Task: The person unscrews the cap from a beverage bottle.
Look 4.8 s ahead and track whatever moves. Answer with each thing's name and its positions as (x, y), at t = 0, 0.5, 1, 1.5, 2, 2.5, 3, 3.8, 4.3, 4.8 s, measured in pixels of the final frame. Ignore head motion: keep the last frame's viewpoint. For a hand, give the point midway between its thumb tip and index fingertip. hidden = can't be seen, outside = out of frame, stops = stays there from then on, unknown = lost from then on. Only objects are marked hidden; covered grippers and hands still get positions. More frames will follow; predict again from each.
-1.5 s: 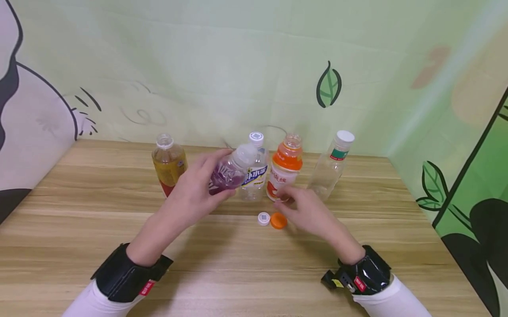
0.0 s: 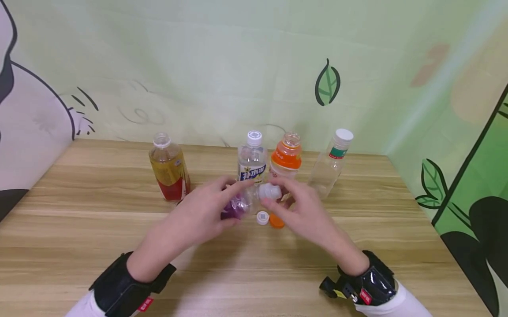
left hand: (245, 198) (238, 197) (232, 202) (233, 203) (235, 202) (233, 200) stops

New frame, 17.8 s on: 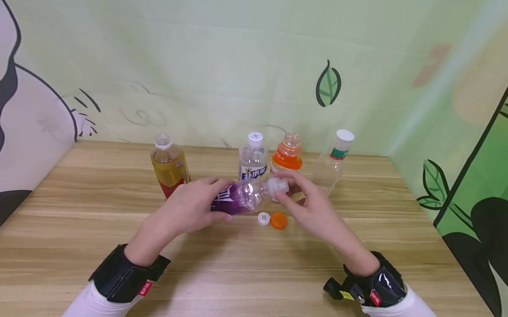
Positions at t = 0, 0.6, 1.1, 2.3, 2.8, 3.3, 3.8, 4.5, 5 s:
purple-labeled plastic bottle: (227, 198) (227, 198) (226, 196) (215, 172) (213, 171) (214, 168) (214, 165) stops
translucent bottle cap: (278, 187) (278, 186) (281, 183) (284, 206) (292, 219) (293, 220) (292, 217) stops
left hand: (233, 197) (233, 197) (231, 196) (215, 167) (214, 166) (212, 163) (208, 159) stops
right hand: (270, 184) (270, 182) (274, 180) (277, 201) (288, 214) (289, 216) (286, 211) (301, 167) (326, 148)

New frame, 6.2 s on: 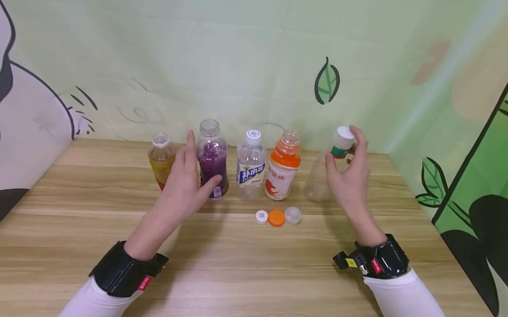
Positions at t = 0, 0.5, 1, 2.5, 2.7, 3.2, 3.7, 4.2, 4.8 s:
clear bottle with green label and white cap: (328, 166) (326, 171) (302, 183) (259, 205) (257, 206) (255, 207) (252, 206) stops
left hand: (207, 155) (211, 155) (224, 160) (253, 197) (254, 199) (251, 202) stops
right hand: (329, 142) (328, 143) (311, 153) (267, 186) (265, 189) (262, 190) (261, 189) (269, 178) (272, 182)

